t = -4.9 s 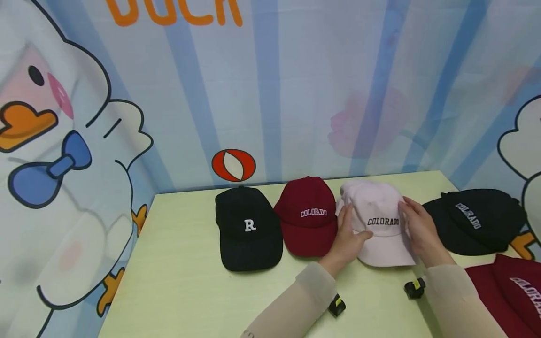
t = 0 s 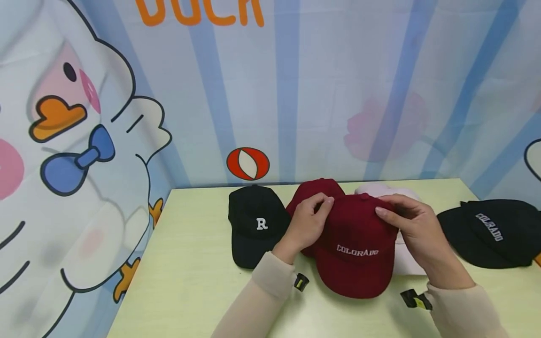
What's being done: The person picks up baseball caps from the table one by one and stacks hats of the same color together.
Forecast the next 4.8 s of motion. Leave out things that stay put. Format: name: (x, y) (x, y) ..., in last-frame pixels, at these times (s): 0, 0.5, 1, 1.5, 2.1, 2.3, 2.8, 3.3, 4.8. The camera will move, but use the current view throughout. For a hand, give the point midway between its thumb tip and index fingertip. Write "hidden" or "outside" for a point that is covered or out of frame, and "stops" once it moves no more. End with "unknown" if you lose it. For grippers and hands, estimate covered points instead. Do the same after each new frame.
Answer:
burgundy COLORADO cap: (356, 244) (339, 237) (332, 233) (327, 228) stops
left hand: (328, 201) (307, 195) (300, 193) (302, 192) (308, 196) (308, 197) (307, 198) (307, 198) (441, 235)
right hand: (368, 201) (351, 193) (339, 188) (330, 184) (335, 191) (335, 193) (332, 194) (332, 195) (515, 234)

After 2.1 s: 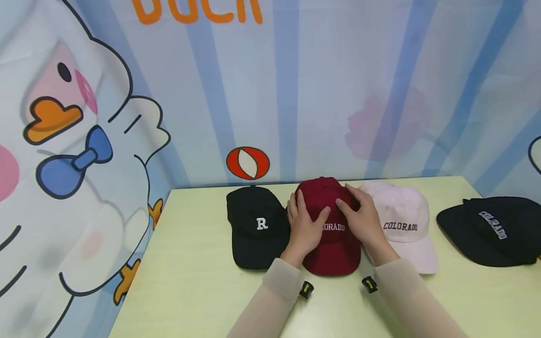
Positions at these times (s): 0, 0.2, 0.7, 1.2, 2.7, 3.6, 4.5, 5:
black COLORADO cap: (492, 230) (492, 230) (492, 230) (492, 230) (492, 230) (493, 229) (502, 216) (444, 209)
left hand: (309, 196) (309, 196) (308, 197) (308, 197) (444, 234) (447, 248) (444, 251) (388, 247)
right hand: (337, 190) (336, 192) (333, 194) (334, 194) (519, 232) (519, 229) outside (469, 194)

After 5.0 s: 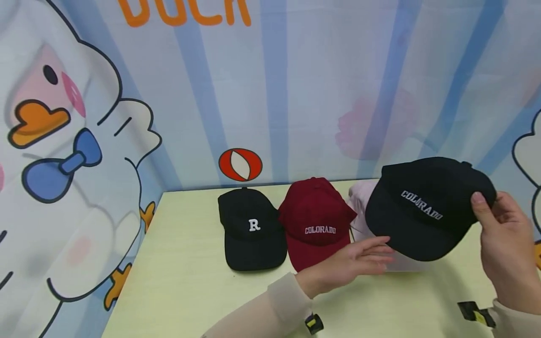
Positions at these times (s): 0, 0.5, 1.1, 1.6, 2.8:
black COLORADO cap: (427, 207) (359, 215) (294, 241) (269, 247) (252, 236)
left hand: (378, 245) (290, 226) (264, 201) (245, 212) (227, 201)
right hand: (455, 193) (383, 195) (311, 211) (286, 213) (270, 203)

